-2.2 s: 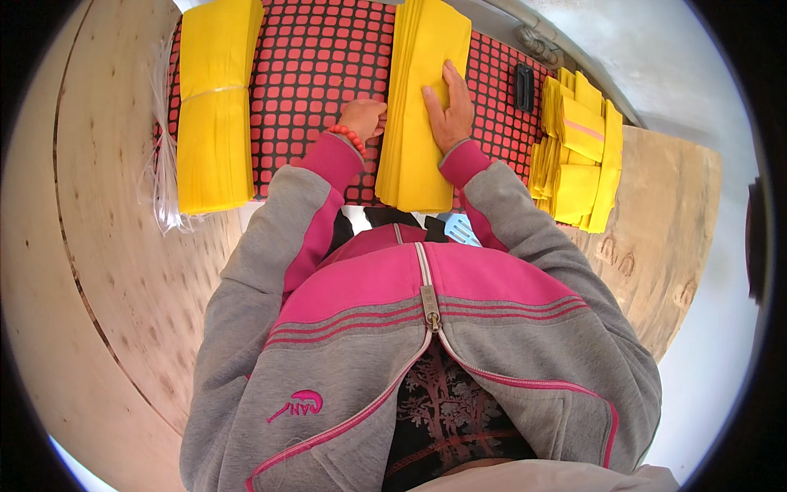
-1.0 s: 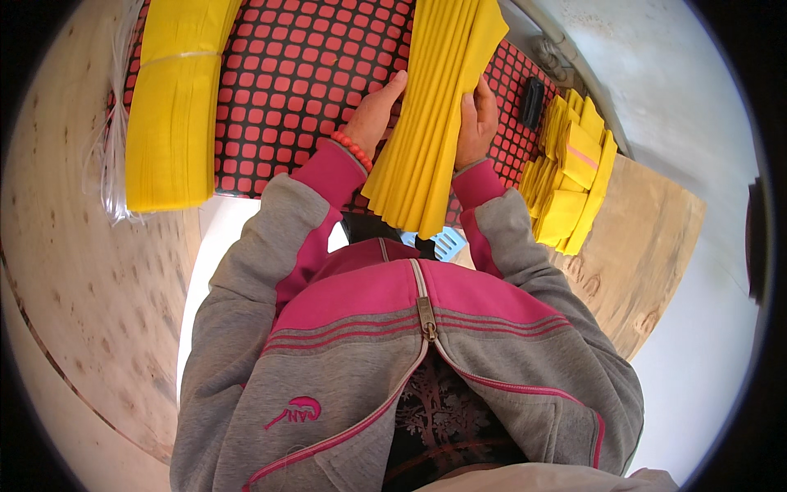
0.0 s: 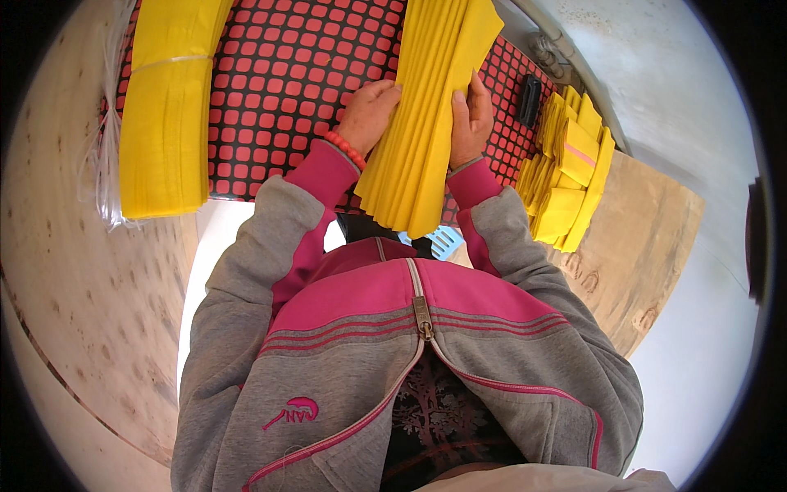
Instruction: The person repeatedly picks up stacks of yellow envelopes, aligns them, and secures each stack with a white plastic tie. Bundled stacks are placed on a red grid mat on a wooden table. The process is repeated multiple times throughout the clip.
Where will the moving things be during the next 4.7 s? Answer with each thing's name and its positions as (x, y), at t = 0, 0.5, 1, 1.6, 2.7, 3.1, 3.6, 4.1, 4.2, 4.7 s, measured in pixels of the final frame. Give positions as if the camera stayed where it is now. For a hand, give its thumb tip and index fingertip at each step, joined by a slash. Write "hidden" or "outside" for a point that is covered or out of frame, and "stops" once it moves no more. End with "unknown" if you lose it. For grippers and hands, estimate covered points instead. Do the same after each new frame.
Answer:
bunch of white plastic ties: (108, 135) (108, 135) (108, 135) (108, 135) (108, 135) (102, 96) (119, 97) (113, 126) (110, 138) (87, 179)
left hand: (396, 84)/(410, 93) (402, 81)/(415, 93) (404, 82)/(415, 94) (412, 88)/(417, 94) (415, 150)/(408, 105) (108, 118)/(106, 117) (101, 106)/(103, 107) (96, 139)/(93, 140) (93, 143)/(91, 141) (75, 161)/(74, 152)
right hand: (458, 94)/(472, 70) (458, 93)/(471, 71) (455, 94)/(472, 70) (454, 94)/(470, 70) (482, 103)/(497, 85) (478, 136)/(487, 111) (451, 178)/(466, 149) (369, 190)/(371, 153) (321, 193)/(314, 157) (97, 140)/(107, 155)

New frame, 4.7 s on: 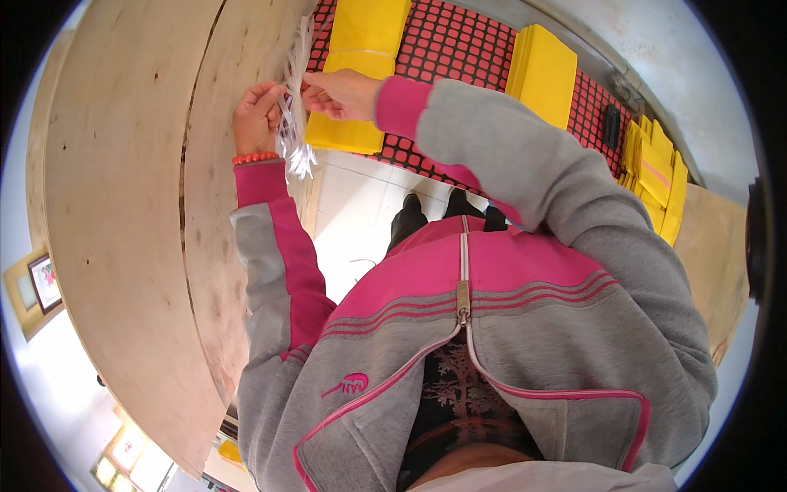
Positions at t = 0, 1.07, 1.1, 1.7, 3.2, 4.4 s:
bunch of white plastic ties: (294, 98) (287, 100) (288, 98) (309, 52) (329, 49) (329, 49)
single white plastic tie: hidden (311, 160) (316, 162) (569, 141) (567, 134) (529, 96)
left hand: (276, 90)/(274, 85) (284, 70)/(296, 73) (284, 69)/(294, 72) (311, 52)/(296, 53) (527, 100)/(536, 104) (505, 85)/(506, 91)
right hand: (304, 81)/(305, 96) (335, 176)/(337, 182) (353, 184)/(353, 193) (642, 150)/(629, 154) (594, 160)/(584, 166) (592, 123)/(586, 121)

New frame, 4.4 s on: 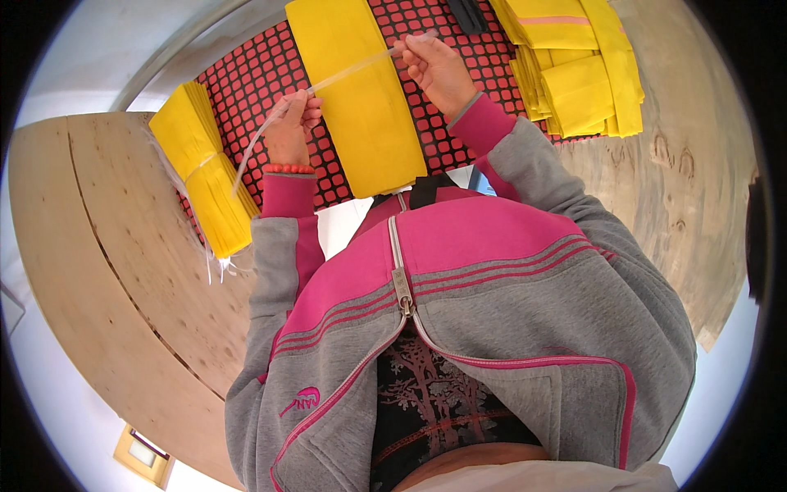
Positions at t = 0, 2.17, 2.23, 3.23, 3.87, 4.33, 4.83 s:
stack of yellow envelopes: (358, 92) (360, 90) (360, 90) (343, 70) (366, 112) stops
single white plastic tie: (326, 82) (355, 81) (355, 81) (345, 82) (406, 104) (386, 58) (320, 165)
left hand: (298, 95)/(308, 95) (311, 87)/(322, 86) (310, 86)/(322, 83) (267, 63)/(290, 40) (346, 146)/(355, 138) (315, 137)/(319, 130) (302, 177)/(303, 174)
right hand: (414, 40)/(407, 43) (396, 70)/(404, 72) (395, 71)/(404, 73) (394, 39)/(389, 38) (394, 79)/(392, 80) (386, 45)/(390, 47) (391, 63)/(395, 63)

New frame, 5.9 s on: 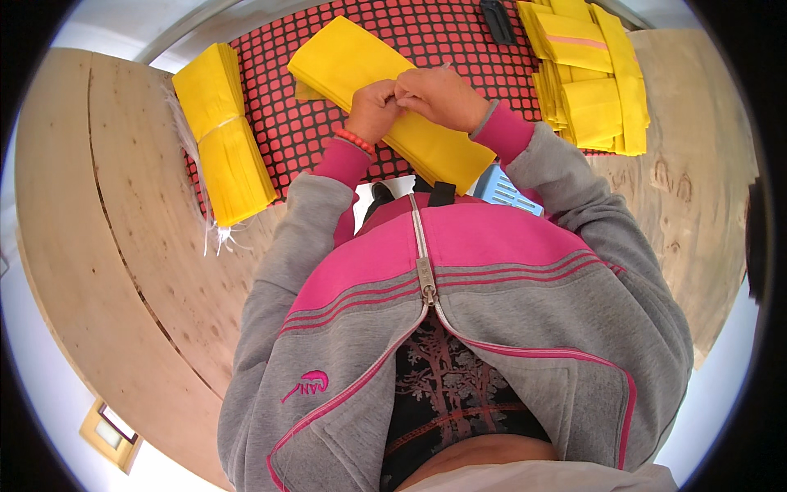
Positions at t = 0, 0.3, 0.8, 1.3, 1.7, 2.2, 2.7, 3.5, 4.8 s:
single white plastic tie: (396, 98) (403, 88) (391, 89) (401, 88) (398, 90) (396, 95) (380, 113) (396, 90) (395, 96)
left hand: (401, 98)/(407, 94) (401, 92)/(407, 95) (382, 78)/(386, 82) (403, 98)/(404, 93) (386, 103)/(385, 104) (391, 95)/(391, 101) (369, 96)/(373, 104) (396, 92)/(397, 90) (394, 103)/(393, 102)
right hand: (403, 101)/(405, 95) (394, 83)/(401, 75) (407, 96)/(409, 95) (399, 89)/(403, 94) (408, 75)/(412, 75) (395, 75)/(399, 84) (391, 101)/(396, 98) (397, 80)/(402, 88) (397, 86)/(400, 86)

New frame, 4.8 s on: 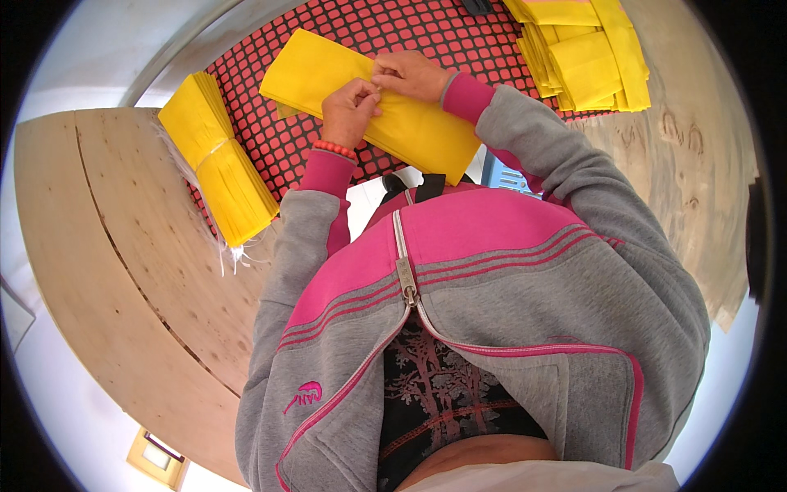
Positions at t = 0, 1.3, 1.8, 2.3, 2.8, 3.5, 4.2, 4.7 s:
stack of yellow envelopes: (380, 106) (379, 107) (378, 106) (377, 105) (377, 104) (373, 111) (370, 97) (372, 73)
single white plastic tie: (376, 90) (372, 90) (367, 103) (367, 103) (369, 98) (364, 108) (367, 94) (369, 66)
left hand: (377, 97)/(376, 96) (371, 92)/(371, 93) (367, 92)/(363, 94) (367, 92)/(364, 92) (364, 103)/(359, 103) (363, 105)/(359, 105) (358, 114)/(368, 104) (395, 113)/(382, 93)
right hand: (376, 79)/(380, 79) (376, 89)/(373, 84) (376, 89)/(372, 85) (377, 87)/(375, 82) (377, 80)/(369, 77) (372, 94)/(367, 87) (390, 80)/(394, 74) (413, 76)/(391, 87)

